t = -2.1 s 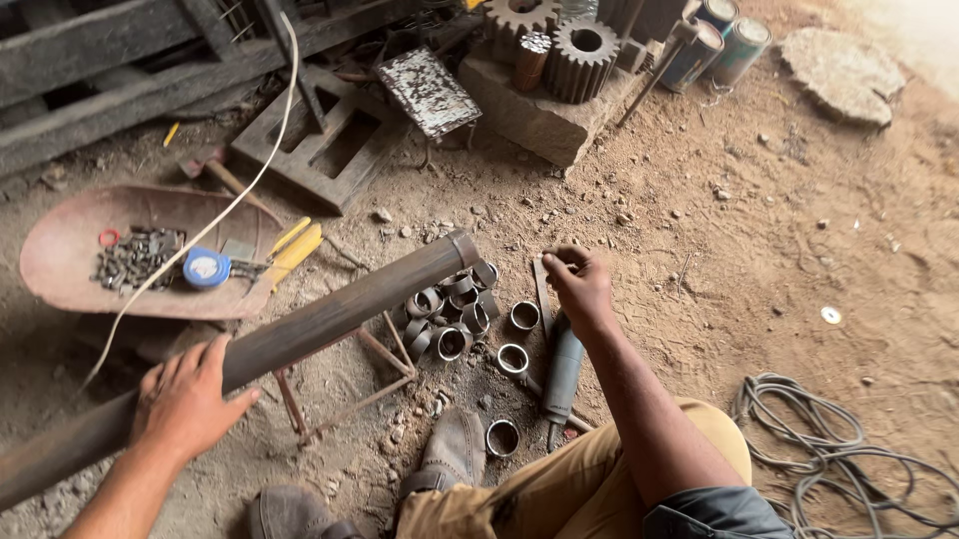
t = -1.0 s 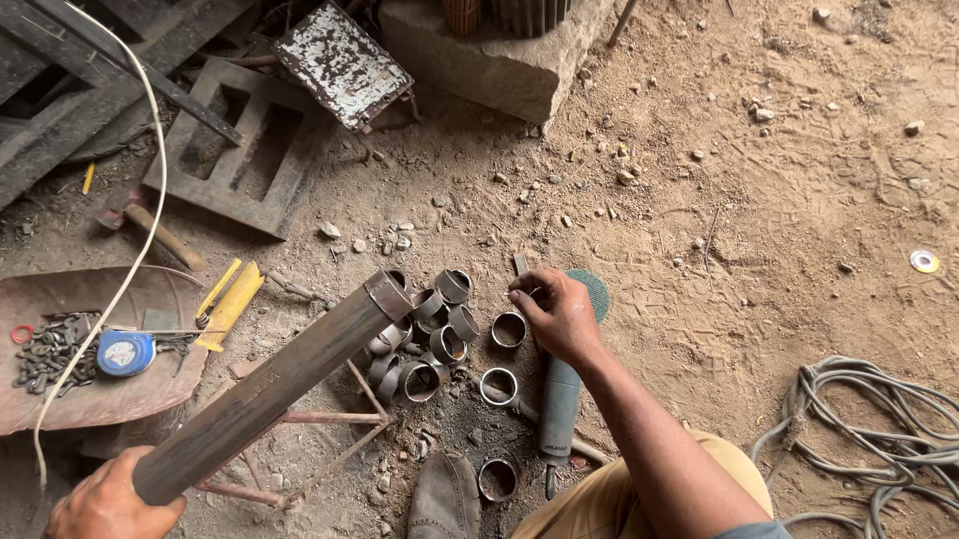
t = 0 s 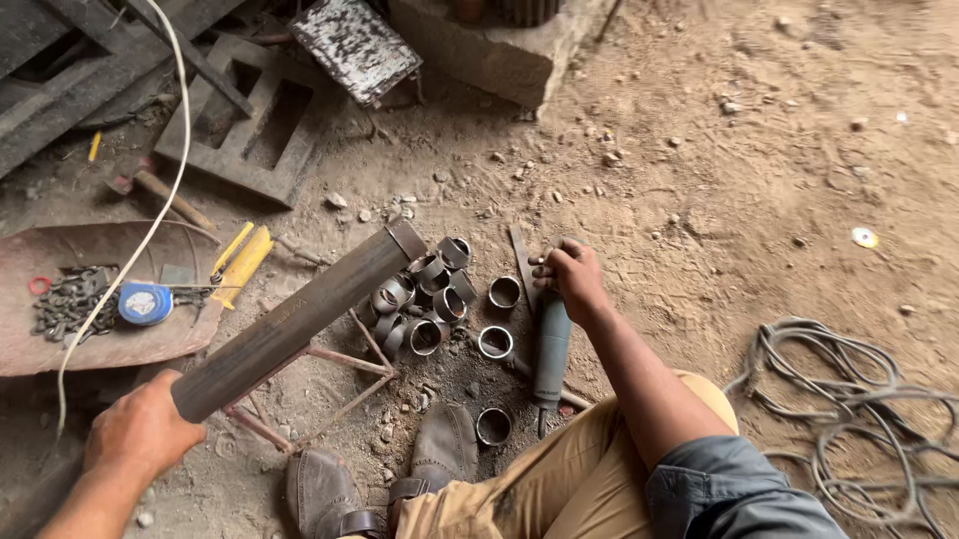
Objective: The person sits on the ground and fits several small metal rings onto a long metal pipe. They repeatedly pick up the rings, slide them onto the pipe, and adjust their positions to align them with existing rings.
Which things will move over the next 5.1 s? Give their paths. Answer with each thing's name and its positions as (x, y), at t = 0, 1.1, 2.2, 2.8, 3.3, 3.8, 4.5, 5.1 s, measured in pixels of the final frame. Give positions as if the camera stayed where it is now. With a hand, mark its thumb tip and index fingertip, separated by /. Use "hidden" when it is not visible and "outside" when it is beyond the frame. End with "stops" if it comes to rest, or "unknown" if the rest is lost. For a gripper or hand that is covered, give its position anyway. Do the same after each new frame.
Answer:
long metal pipe: (255, 356) (241, 378) (214, 402) (195, 412) (202, 395) (204, 400) (212, 401) (215, 395)
left hand: (198, 431)/(179, 382) (174, 458)/(185, 411) (177, 464)/(181, 423) (188, 457)/(174, 396) (187, 446)/(172, 383) (191, 448)/(181, 388) stops
right hand: (549, 256)/(548, 254) (551, 269)/(548, 268) (543, 278)/(538, 278) (483, 293)/(482, 287) (485, 350)/(473, 344) (476, 349)/(471, 337) (529, 297)/(532, 300) (527, 288)/(528, 287)

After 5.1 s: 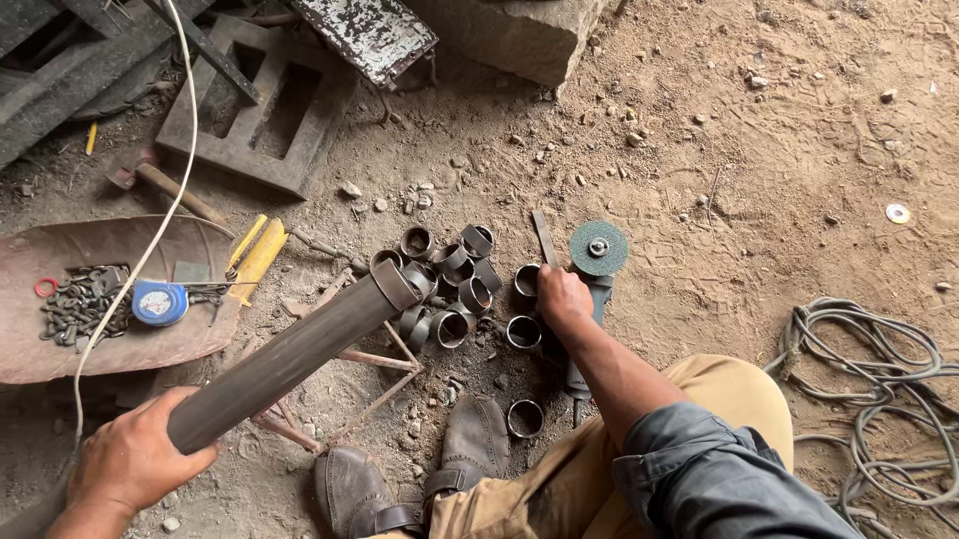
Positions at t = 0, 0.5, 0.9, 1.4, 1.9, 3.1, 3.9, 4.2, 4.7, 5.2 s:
long metal pipe: (232, 397) (221, 406) (218, 410) (215, 406) (218, 403) (207, 411) (208, 406) (202, 413) (210, 407) (203, 415)
small metal ring: (529, 280) (529, 280) (524, 280) (337, 341) (340, 317) (537, 262) stops
small piece of chalk: hidden hidden hidden hidden hidden hidden hidden hidden (471, 310) (485, 278)
right hand: (550, 282)/(550, 281) (541, 306)/(517, 266) (526, 293)/(519, 267) (343, 376)/(330, 309) (329, 339)/(352, 276) (524, 280)/(553, 246) (496, 342)/(510, 353) (489, 343)/(497, 352) (469, 316)/(472, 310) (492, 290)/(487, 283)

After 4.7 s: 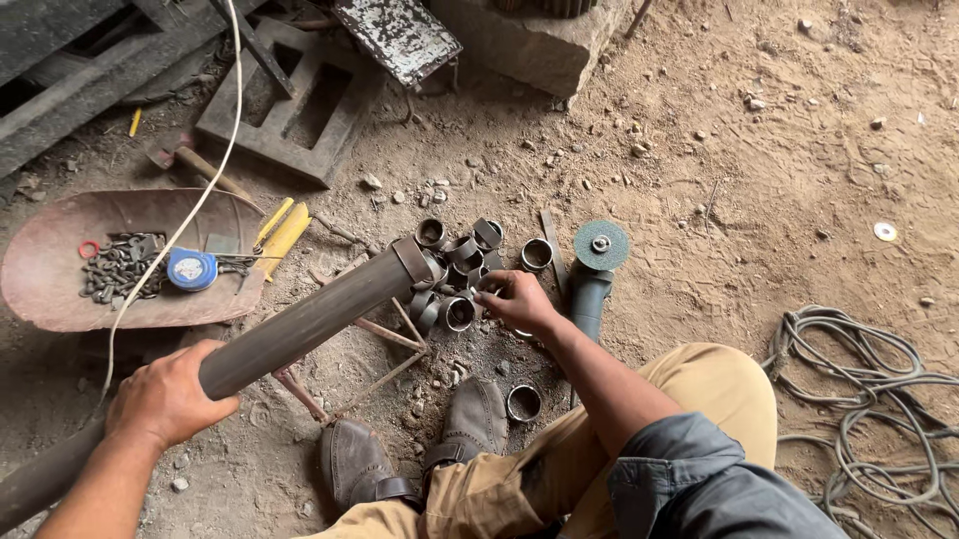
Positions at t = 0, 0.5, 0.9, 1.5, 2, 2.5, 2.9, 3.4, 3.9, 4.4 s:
long metal pipe: (232, 368) (226, 374) (263, 348) (265, 345) (258, 352) (244, 355) (244, 355) (240, 359) (233, 365) (224, 365)
small piece of chalk: (478, 293) (493, 256) hidden hidden hidden hidden hidden hidden hidden hidden
left hand: (234, 402)/(218, 347) (242, 404)/(227, 348) (237, 395)/(221, 339) (238, 397)/(224, 344) (226, 407)/(235, 373) (241, 392)/(220, 339) (244, 389)/(223, 337) (248, 397)/(246, 338) (426, 288)/(389, 230) (432, 282)/(401, 242)
right hand: (475, 299)/(478, 295) (499, 267)/(495, 262) (447, 322)/(454, 318) (466, 282)/(466, 277) (474, 299)/(477, 294) (470, 305)/(468, 298) (472, 299)/(467, 291) (467, 298)/(464, 293) (480, 290)/(477, 282) (484, 275)/(482, 266)

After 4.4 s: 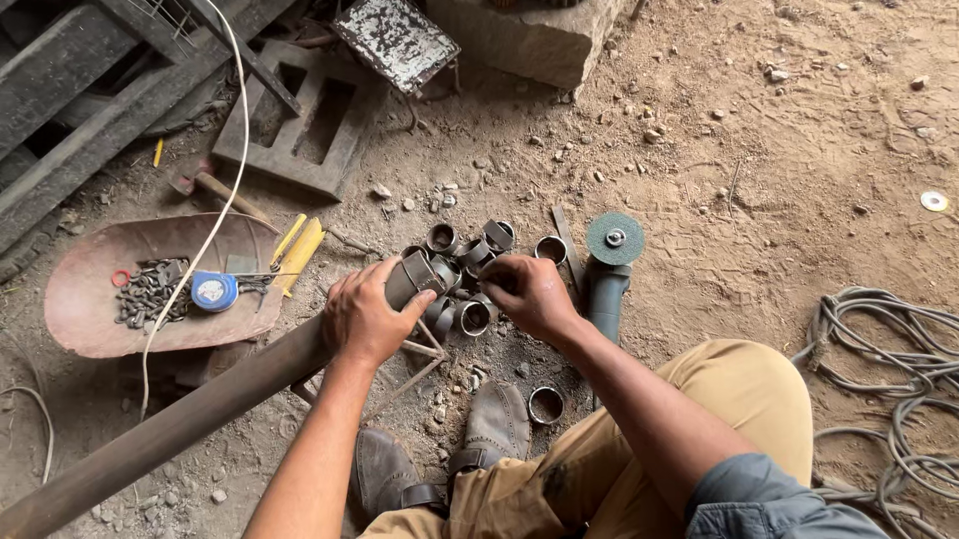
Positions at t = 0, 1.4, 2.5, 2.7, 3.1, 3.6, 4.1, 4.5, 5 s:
long metal pipe: (232, 394) (200, 396) (214, 400) (222, 397) (215, 398) (209, 402) (206, 403) (206, 415) (216, 405)
left hand: (433, 295)/(399, 257) (258, 394)/(237, 359) (273, 392)/(245, 363) (270, 389)/(247, 358) (269, 387)/(248, 361) (277, 390)/(247, 362) (273, 399)/(253, 353) (270, 401)/(239, 362) (256, 403)/(241, 369)
right hand: (484, 285)/(482, 275) (440, 276)/(433, 270) (397, 256)/(400, 253) (395, 244)/(404, 246) (396, 253)/(402, 251) (400, 251)/(406, 252) (398, 248)/(402, 248) (403, 236)/(406, 241) (398, 245)/(398, 245)

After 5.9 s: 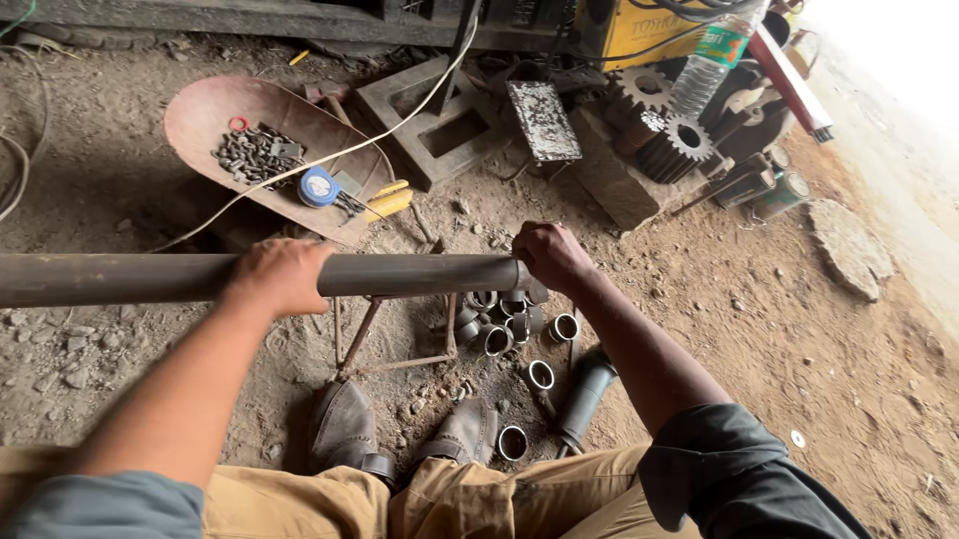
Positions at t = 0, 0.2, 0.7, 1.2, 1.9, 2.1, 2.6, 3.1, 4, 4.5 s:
long metal pipe: (270, 277) (274, 272) (268, 272) (264, 284) (260, 278) (263, 279) (255, 277) (257, 281) (252, 285) (244, 287)
left hand: (318, 307)/(320, 268) (311, 299)/(310, 261) (319, 299)/(316, 262) (316, 302)/(331, 250) (328, 309)/(326, 262) (319, 301)/(324, 259) (321, 297)/(320, 264) (318, 301)/(318, 266) (326, 305)/(332, 249) (325, 301)/(325, 254)

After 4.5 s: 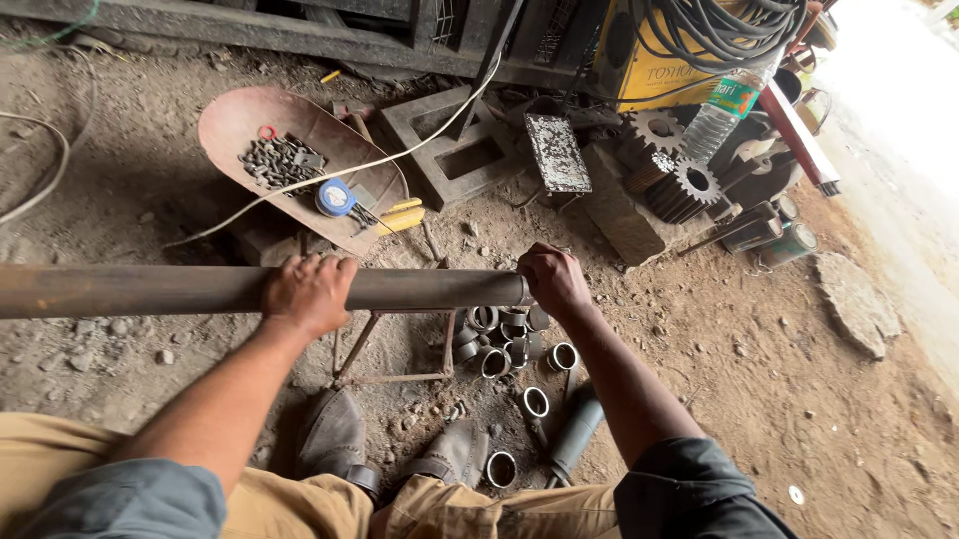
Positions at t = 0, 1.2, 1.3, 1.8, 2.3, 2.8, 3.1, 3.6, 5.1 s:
long metal pipe: (267, 290) (272, 288) (273, 289) (276, 284) (279, 285) (274, 291) (257, 292) (308, 282) (320, 274)
small metal ring: (562, 356) (562, 356) (562, 356) (562, 356) (562, 356) (562, 356) (562, 356) (562, 356) (541, 278)
left hand: (342, 310)/(346, 265) (347, 313)/(345, 261) (346, 311)/(350, 262) (337, 308)/(335, 269) (339, 303)/(338, 259) (353, 311)/(348, 266) (353, 310)/(353, 263) (350, 303)/(350, 259) (444, 322)/(455, 249)
right hand: (521, 262)/(519, 267) (528, 263)/(526, 267) (528, 262)/(526, 265) (526, 259)/(526, 265) (530, 273)/(527, 281) (556, 383)/(555, 382) (538, 394)/(540, 390) (594, 363)/(583, 341) (527, 299)/(532, 249)

